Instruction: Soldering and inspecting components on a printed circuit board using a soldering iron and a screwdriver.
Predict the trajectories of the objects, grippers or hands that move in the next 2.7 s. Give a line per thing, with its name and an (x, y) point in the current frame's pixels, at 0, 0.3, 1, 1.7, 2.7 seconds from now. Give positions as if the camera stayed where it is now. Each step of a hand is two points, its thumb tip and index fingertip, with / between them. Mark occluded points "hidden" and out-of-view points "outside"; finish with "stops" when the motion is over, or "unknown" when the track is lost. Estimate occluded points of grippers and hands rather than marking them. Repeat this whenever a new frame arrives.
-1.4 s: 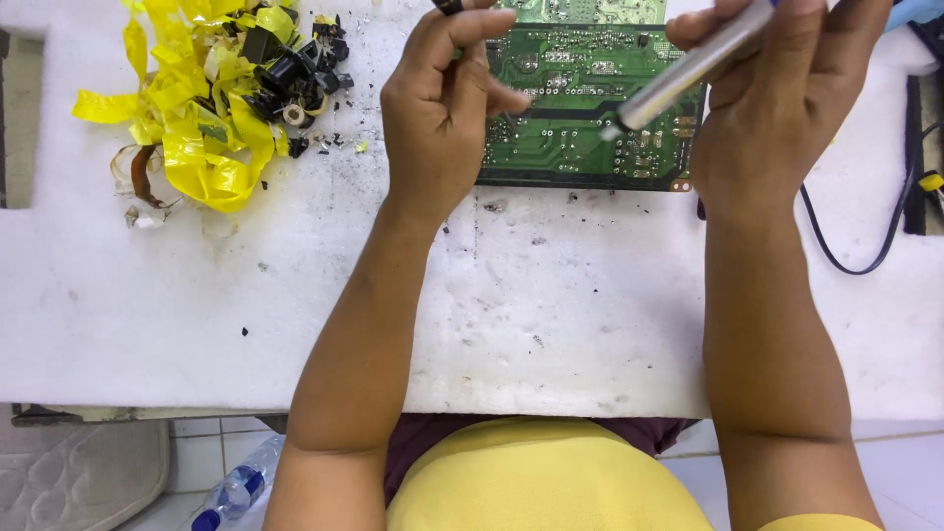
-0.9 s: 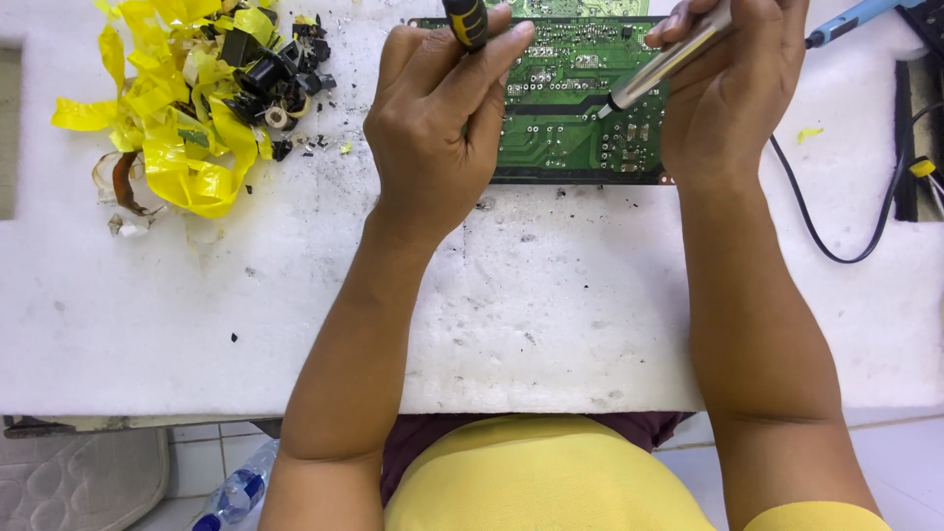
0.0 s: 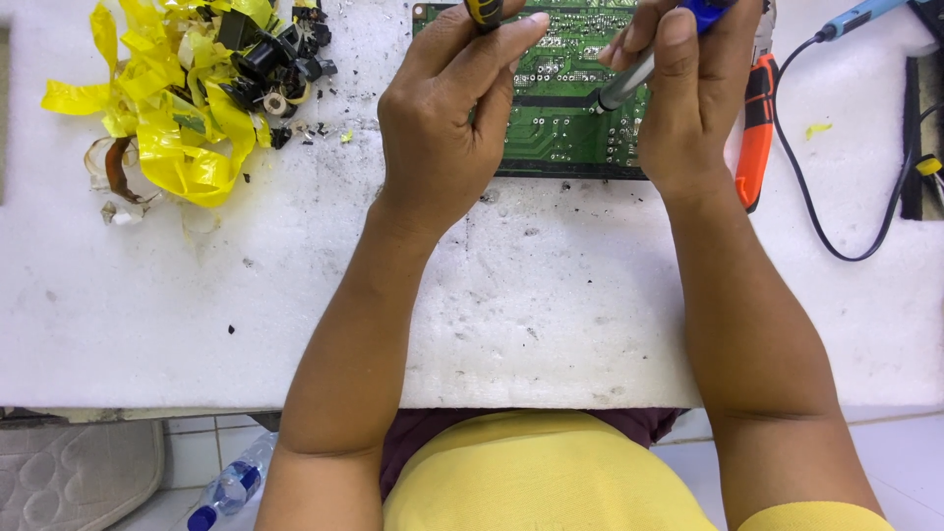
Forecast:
silver and blue desoldering pump: (653, 62) (681, 50) (717, 52) (669, 42) (785, 17)
black and yellow screwdriver: (484, 12) (474, 13) (424, 16) (411, 37) (410, 34)
left hand: (509, 48)/(537, 19) (500, 51)/(528, 18) (443, 18)/outside (430, 56)/(412, 33) (429, 69)/(404, 37)
right hand: (682, 16)/outside outside outside/(784, 25) outside/(695, 35) outside

